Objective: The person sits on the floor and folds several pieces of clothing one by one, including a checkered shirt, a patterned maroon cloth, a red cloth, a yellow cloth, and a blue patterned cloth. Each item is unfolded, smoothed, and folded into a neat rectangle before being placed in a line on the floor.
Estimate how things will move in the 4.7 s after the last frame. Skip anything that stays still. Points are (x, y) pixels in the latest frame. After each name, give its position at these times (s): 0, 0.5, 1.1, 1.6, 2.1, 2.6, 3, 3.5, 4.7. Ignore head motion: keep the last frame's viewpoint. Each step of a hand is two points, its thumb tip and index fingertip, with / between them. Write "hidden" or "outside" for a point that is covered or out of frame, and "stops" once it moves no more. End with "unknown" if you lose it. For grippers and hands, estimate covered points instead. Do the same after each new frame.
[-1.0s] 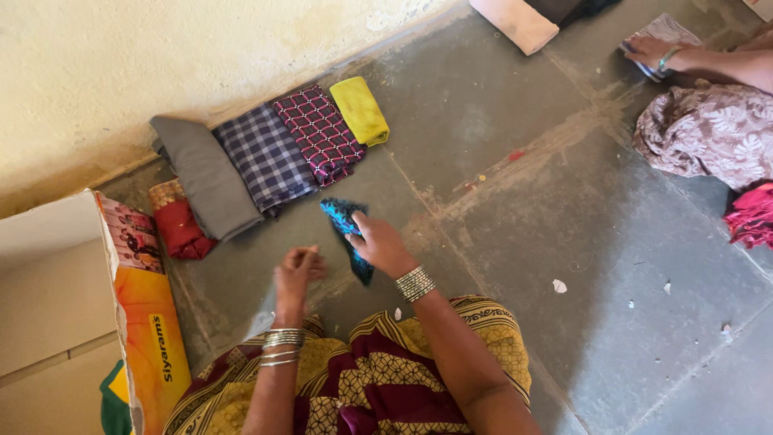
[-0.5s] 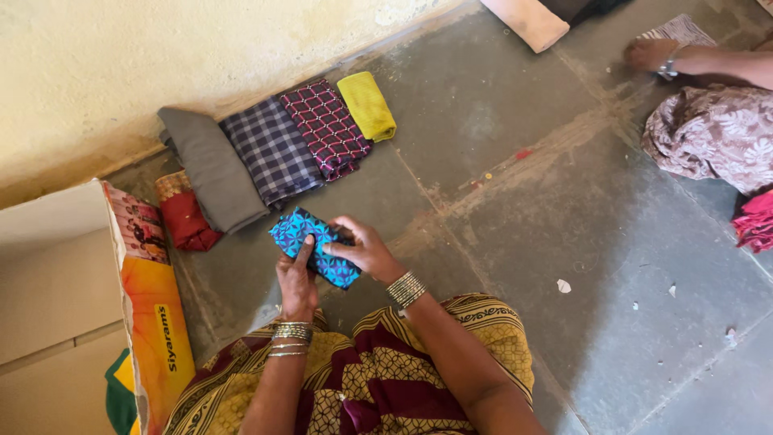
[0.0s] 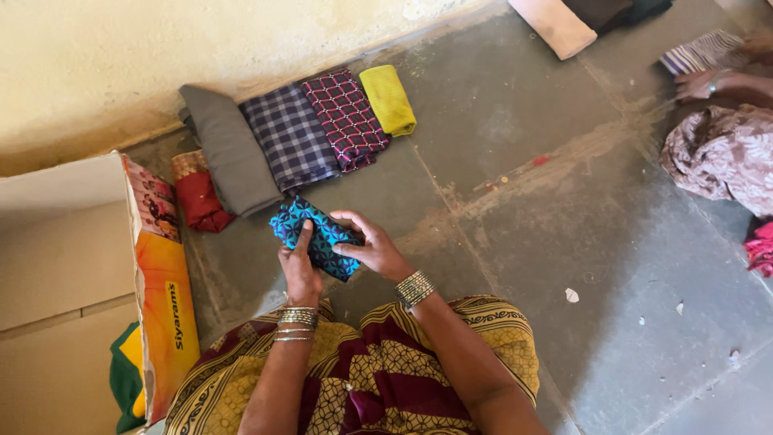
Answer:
blue patterned folded cloth: (318, 238) (390, 194) (378, 85) (371, 98) stops
left hand: (309, 225)/(307, 222) (349, 278)/(347, 245) (348, 278)/(354, 248) (344, 285)/(349, 246) (348, 274)/(356, 245) (353, 276)/(351, 268) (208, 300)/(204, 294) (257, 264)/(244, 253) (347, 261)/(347, 262)
right hand: (337, 249)/(333, 220) (406, 207)/(396, 183) (402, 100)/(387, 77) (400, 109)/(383, 87) (379, 185)/(375, 158) (346, 275)/(335, 252) (356, 286)/(340, 256) (343, 277)/(336, 257) (328, 294)/(318, 268)

